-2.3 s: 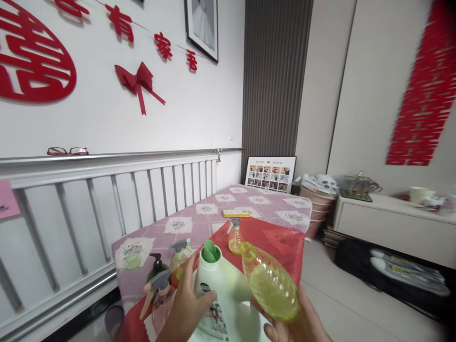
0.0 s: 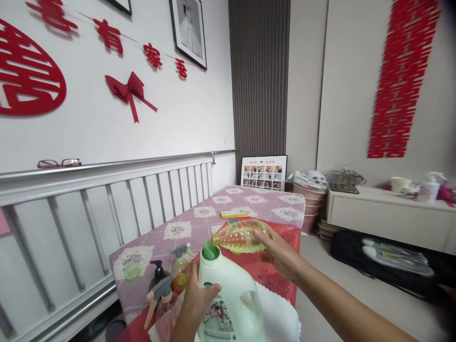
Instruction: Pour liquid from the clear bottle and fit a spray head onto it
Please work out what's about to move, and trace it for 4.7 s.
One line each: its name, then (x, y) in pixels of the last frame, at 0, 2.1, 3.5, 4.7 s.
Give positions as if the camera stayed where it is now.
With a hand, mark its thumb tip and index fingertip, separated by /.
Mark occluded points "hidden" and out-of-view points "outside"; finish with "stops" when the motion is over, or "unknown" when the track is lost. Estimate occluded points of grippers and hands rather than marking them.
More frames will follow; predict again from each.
clear yellow ribbed bottle: (242, 237) (241, 231) (242, 227) (243, 226)
right hand: (251, 226)/(248, 222) (251, 221)/(250, 213) (251, 217)/(250, 209) (252, 216)/(251, 208)

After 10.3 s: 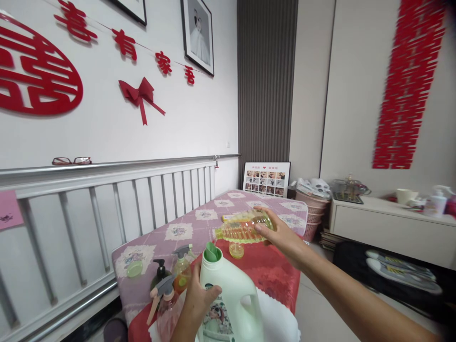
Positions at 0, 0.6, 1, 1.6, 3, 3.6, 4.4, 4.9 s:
clear yellow ribbed bottle: (245, 229) (244, 228) (244, 227) (245, 227) (243, 225) (242, 225) (234, 230) (227, 230)
right hand: (252, 221)/(252, 210) (252, 220)/(252, 208) (252, 221)/(253, 207) (252, 220)/(253, 206) (250, 219)/(251, 203) (247, 220)/(249, 203) (238, 225)/(239, 206) (226, 232)/(224, 207)

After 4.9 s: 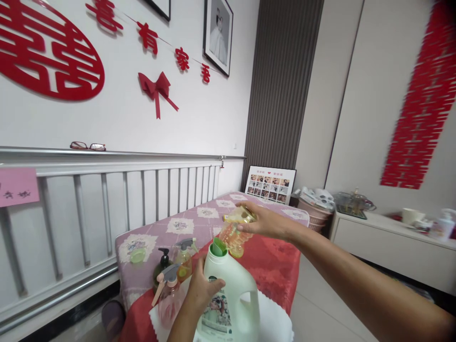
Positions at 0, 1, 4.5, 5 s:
clear yellow ribbed bottle: (237, 226) (247, 233) outside outside
grey trigger spray head: hidden hidden (226, 323) (233, 337)
left hand: (226, 278)/(213, 256) (226, 279)/(210, 254) outside unknown
right hand: (237, 228)/(235, 205) (252, 229)/(252, 210) (221, 341)/(214, 324) outside

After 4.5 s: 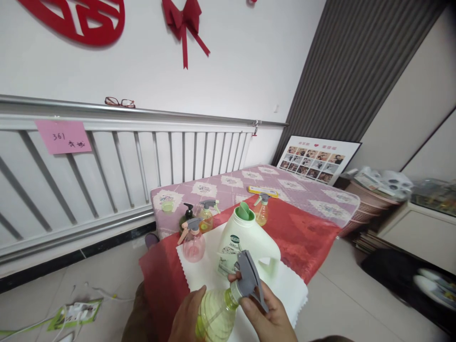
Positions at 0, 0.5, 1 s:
clear yellow ribbed bottle: (216, 314) (221, 321) (224, 325)
grey trigger spray head: (248, 279) (252, 291) (260, 302)
right hand: (241, 293)/(234, 276) (244, 311)/(233, 290) (254, 324)/(239, 299)

